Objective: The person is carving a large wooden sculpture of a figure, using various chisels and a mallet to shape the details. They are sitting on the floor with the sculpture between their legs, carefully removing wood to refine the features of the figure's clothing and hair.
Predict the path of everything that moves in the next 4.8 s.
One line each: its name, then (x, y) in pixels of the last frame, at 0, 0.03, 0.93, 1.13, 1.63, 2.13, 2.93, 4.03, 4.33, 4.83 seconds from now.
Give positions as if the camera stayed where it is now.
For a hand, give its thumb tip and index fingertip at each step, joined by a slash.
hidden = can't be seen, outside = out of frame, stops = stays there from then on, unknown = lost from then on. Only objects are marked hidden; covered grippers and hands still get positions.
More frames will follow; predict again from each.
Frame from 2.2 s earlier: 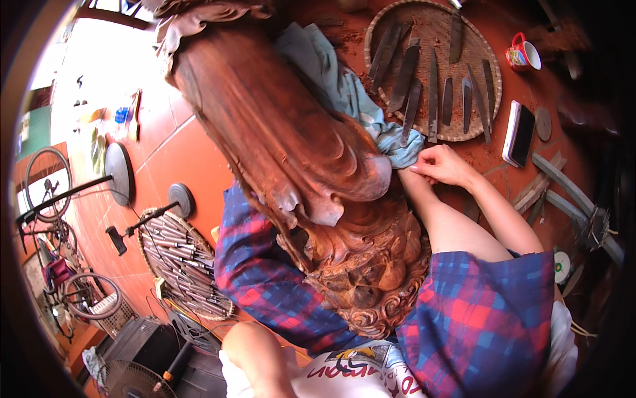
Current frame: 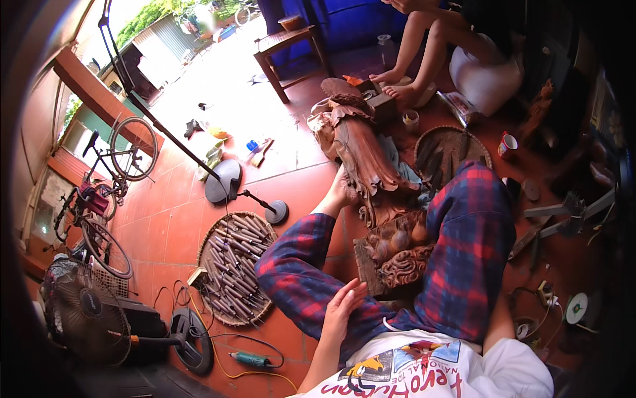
light blue cloth: (399, 167) (399, 167) (399, 167) (399, 167) (334, 223) (334, 222) (338, 216) stops
left hand: (352, 292)/(356, 280) (346, 294)/(350, 282) (210, 293)/(212, 283) (265, 243)/(268, 237) (315, 246)/(315, 236) (302, 268)/(304, 259) (336, 200)/(340, 194) (323, 251)/(327, 244) (323, 252)/(327, 245) unknown
right hand: (443, 239)/(447, 239) (442, 239)/(446, 239) (439, 239)/(442, 236) (450, 230)/(453, 227) (462, 234)/(465, 231) (467, 234)/(469, 229) (428, 185)/(422, 178) (444, 236)/(444, 231) (436, 234)/(435, 217) (444, 182)/(449, 187)

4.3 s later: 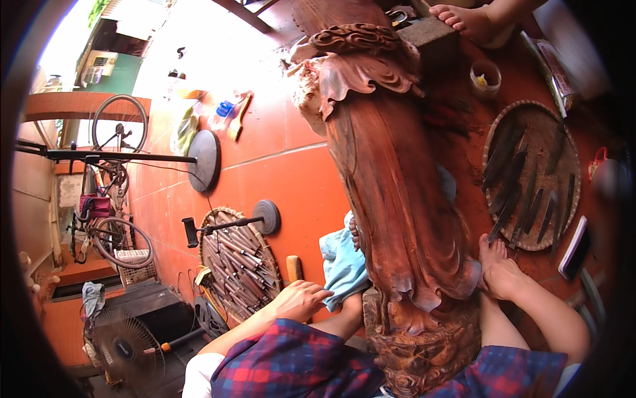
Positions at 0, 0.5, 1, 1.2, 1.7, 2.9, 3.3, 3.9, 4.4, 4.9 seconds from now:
light blue cloth: (344, 263) (344, 263) (344, 263) (344, 263) (344, 263) (471, 231) (479, 244) (346, 244) stops
long flat steel carving knife: (558, 214) (558, 214) (558, 214) (558, 214) (558, 214) (558, 214) (558, 214) (558, 214) (555, 201) (557, 179)
right hand: (480, 280)/(486, 251) (516, 210)/(519, 219) (525, 177)/(526, 185) (523, 207)/(525, 210) (503, 250)/(501, 245) (478, 262)/(476, 253) (492, 269)/(488, 260) (528, 224)/(524, 221) (522, 206)/(526, 211) (545, 187)/(549, 190)

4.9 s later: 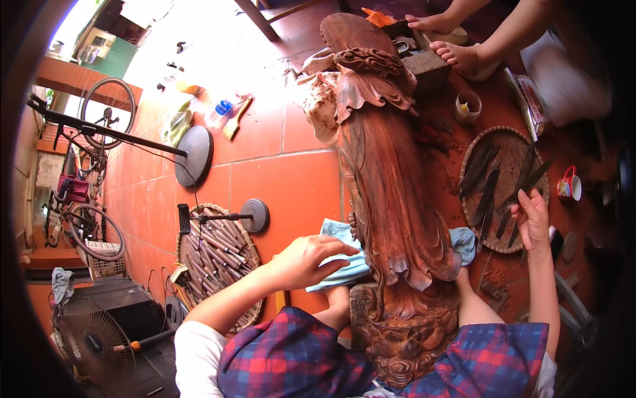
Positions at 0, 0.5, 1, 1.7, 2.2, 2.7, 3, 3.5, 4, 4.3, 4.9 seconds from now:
long flat steel carving knife: (527, 186) (426, 188) (423, 193) (424, 177) (424, 174) (425, 191) (430, 191) (465, 259) hidden hidden hidden
left hand: (347, 267)/(355, 255) (414, 215)/(432, 200) (408, 184)/(431, 186) (412, 175)/(431, 172) (408, 179)/(431, 172) (414, 192)/(437, 183) (416, 193)/(438, 184) (447, 290)/(460, 279) (426, 278)/(432, 279) (447, 314)/(466, 319) (445, 300)/(453, 296)
right hand: (516, 194)/(520, 197) (403, 181)/(388, 165) (398, 189)/(387, 173) (404, 183)/(395, 181) (405, 181)/(394, 182) (410, 194)/(401, 193) (411, 196)/(402, 196) (461, 250)/(450, 237) (450, 289)/(441, 286) (438, 323)/(426, 321) (428, 311)/(420, 312)

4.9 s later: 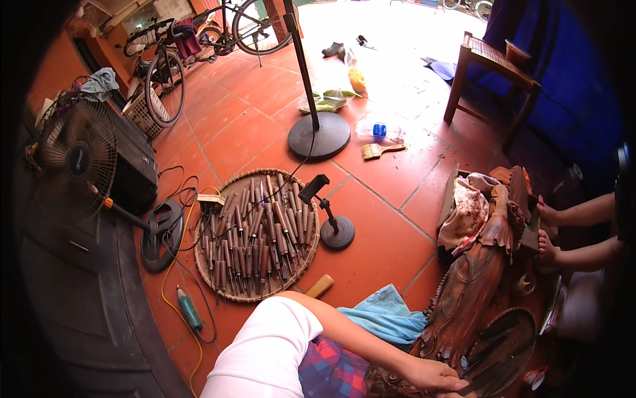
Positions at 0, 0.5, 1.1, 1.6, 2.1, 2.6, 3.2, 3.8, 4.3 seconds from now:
long flat steel carving knife: hidden hidden (507, 365) (519, 367) (513, 361) (516, 359) (522, 357) stops
left hand: (461, 387)/(451, 392) (462, 392)/(463, 386) (478, 350)/(493, 338) (497, 356)/(515, 336) (507, 359)/(506, 339) (508, 360)/(512, 339) (488, 361)/(516, 336) (492, 359)/(515, 334) (492, 358)/(512, 337)
right hand: (442, 391)/(432, 390) (450, 392)/(444, 391) (478, 365)/(473, 353) (477, 370)/(472, 357) (473, 366)/(469, 353) (476, 366)/(473, 353) (486, 366)/(483, 353) (486, 363)/(485, 350) (488, 362)/(488, 347)

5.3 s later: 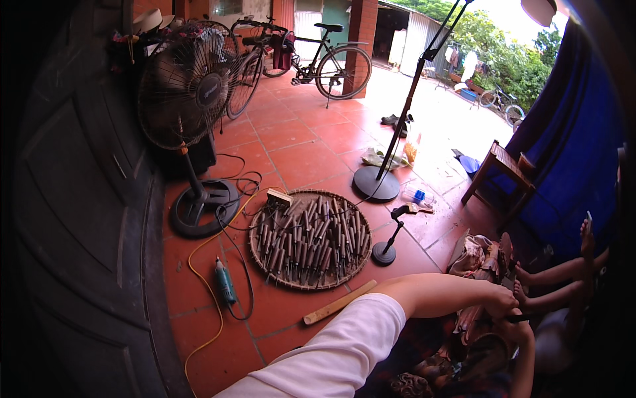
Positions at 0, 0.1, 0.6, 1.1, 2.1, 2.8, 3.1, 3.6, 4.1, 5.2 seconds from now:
right hand: (497, 322)/(494, 317) (496, 323)/(494, 318) (492, 334)/(493, 323) (496, 324)/(494, 319) stops

